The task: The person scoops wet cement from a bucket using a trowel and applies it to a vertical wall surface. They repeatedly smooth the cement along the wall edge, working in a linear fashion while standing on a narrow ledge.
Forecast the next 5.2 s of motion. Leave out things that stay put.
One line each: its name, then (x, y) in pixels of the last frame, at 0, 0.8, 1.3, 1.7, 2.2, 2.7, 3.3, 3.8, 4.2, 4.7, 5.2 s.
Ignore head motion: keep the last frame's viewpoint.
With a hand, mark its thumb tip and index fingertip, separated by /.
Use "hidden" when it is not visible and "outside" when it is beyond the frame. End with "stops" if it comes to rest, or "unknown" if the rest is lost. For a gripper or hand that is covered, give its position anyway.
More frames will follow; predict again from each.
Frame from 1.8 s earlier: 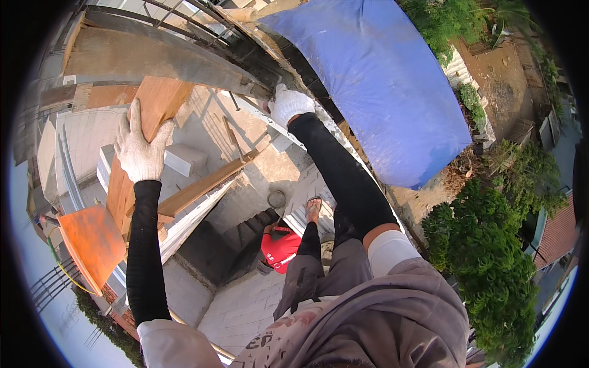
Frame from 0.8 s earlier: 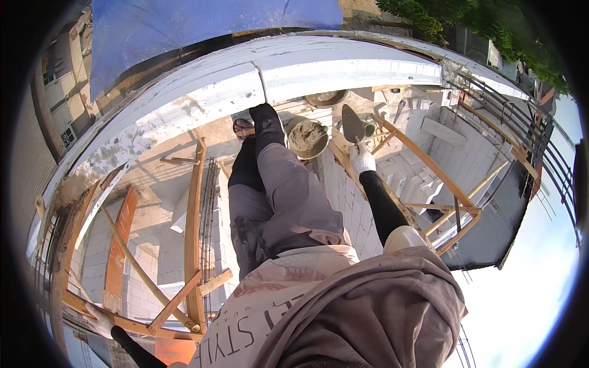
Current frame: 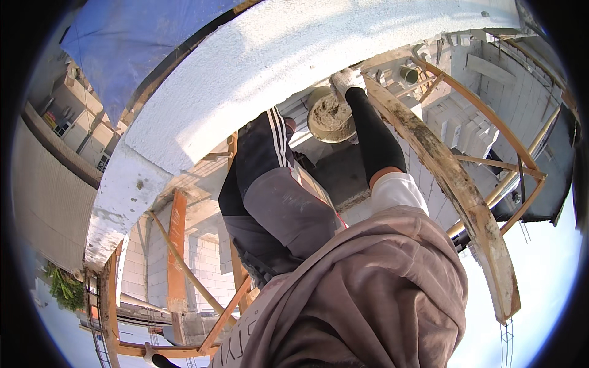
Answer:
metal trowel with wooden handle: (336, 94) (394, 99) (211, 193) (89, 262) (97, 260) (102, 261) (98, 262) (103, 265) (96, 271) (101, 268) (50, 258)
left hand: (139, 338)/(151, 350) (137, 323)/(137, 325) (139, 324)/(132, 337) (134, 324)/(127, 337) (141, 327)/(132, 340) (143, 328)/(136, 340) (140, 327)/(133, 340) (136, 327)/(129, 340) (139, 328)/(133, 341) (138, 328)/(132, 340) (143, 327)/(135, 341)
right hand: (326, 65)/(328, 68) (387, 138)/(389, 146) (306, 251)/(331, 233) (109, 264)/(93, 255) (113, 262)/(100, 252) (115, 265)/(100, 252) (116, 272)/(109, 255) (108, 269)/(103, 257) (106, 278)/(92, 261) (108, 273)/(97, 255) (64, 265)/(63, 246)

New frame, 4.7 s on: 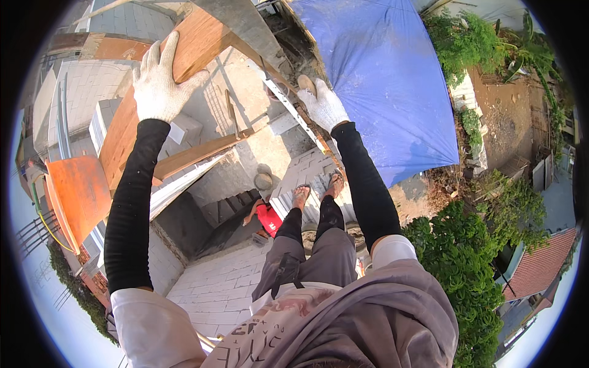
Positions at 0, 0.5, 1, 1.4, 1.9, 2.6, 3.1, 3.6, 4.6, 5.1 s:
metal trowel with wooden handle: (303, 77) (382, 65) (304, 23) (311, 24) (340, 137) (312, 80) (317, 93) (313, 81) (323, 127) (341, 270)
left hand: (204, 71)/(178, 32) (196, 78)/(173, 38) (201, 77)/(175, 38) (202, 73)/(177, 32) (204, 73)/(178, 34) (202, 72)/(177, 33) (197, 74)/(172, 34) (202, 72)/(176, 33) (192, 63)/(167, 25) (166, 40)/(147, 5)
right hand: (303, 96)/(316, 86) (376, 109)/(374, 104) (321, 28)/(328, 33) (326, 37)/(335, 42) (345, 171)/(350, 166) (300, 104)/(318, 100) (310, 119)/(317, 98) (315, 102)/(320, 86) (314, 161)/(330, 148) (328, 276)/(328, 279)

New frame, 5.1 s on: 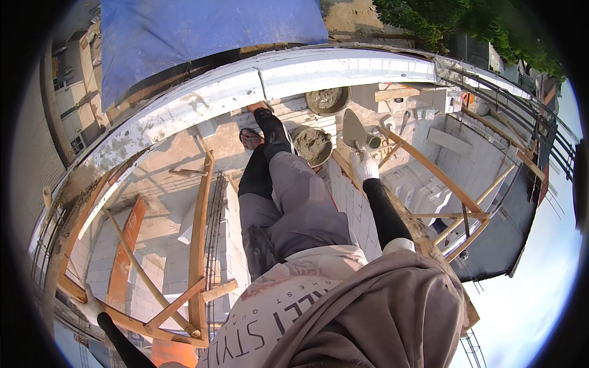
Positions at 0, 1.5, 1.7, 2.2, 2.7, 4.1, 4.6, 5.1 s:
metal trowel with wooden handle: (354, 132) (359, 123) (361, 118) (90, 167) (88, 188) (84, 182) (85, 176) (84, 182)
left hand: (84, 283)/(69, 296) (87, 282)/(70, 295) (89, 276)/(68, 284) (90, 272)/(70, 281) (95, 278)/(75, 287) stops
right hand: (351, 154)/(360, 153) (354, 152)/(357, 154) (369, 153)/(374, 148) (116, 169)/(104, 151) (103, 195)/(96, 178) (97, 190)/(87, 174) (92, 184)/(87, 171) (94, 182)/(84, 170)

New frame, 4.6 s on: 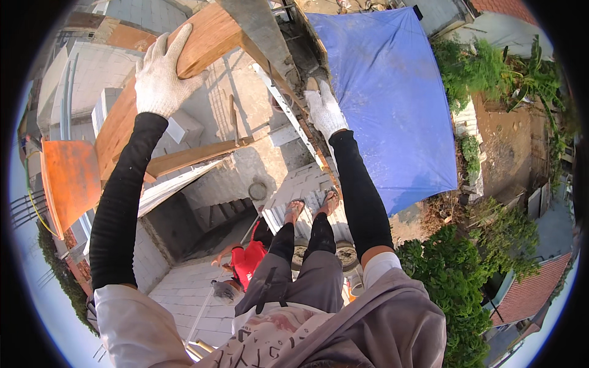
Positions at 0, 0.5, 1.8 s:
metal trowel with wooden handle: (314, 79) (326, 101) (323, 73)
right hand: (306, 91)/(315, 79) (325, 121)/(339, 107) (332, 91)/(333, 76)

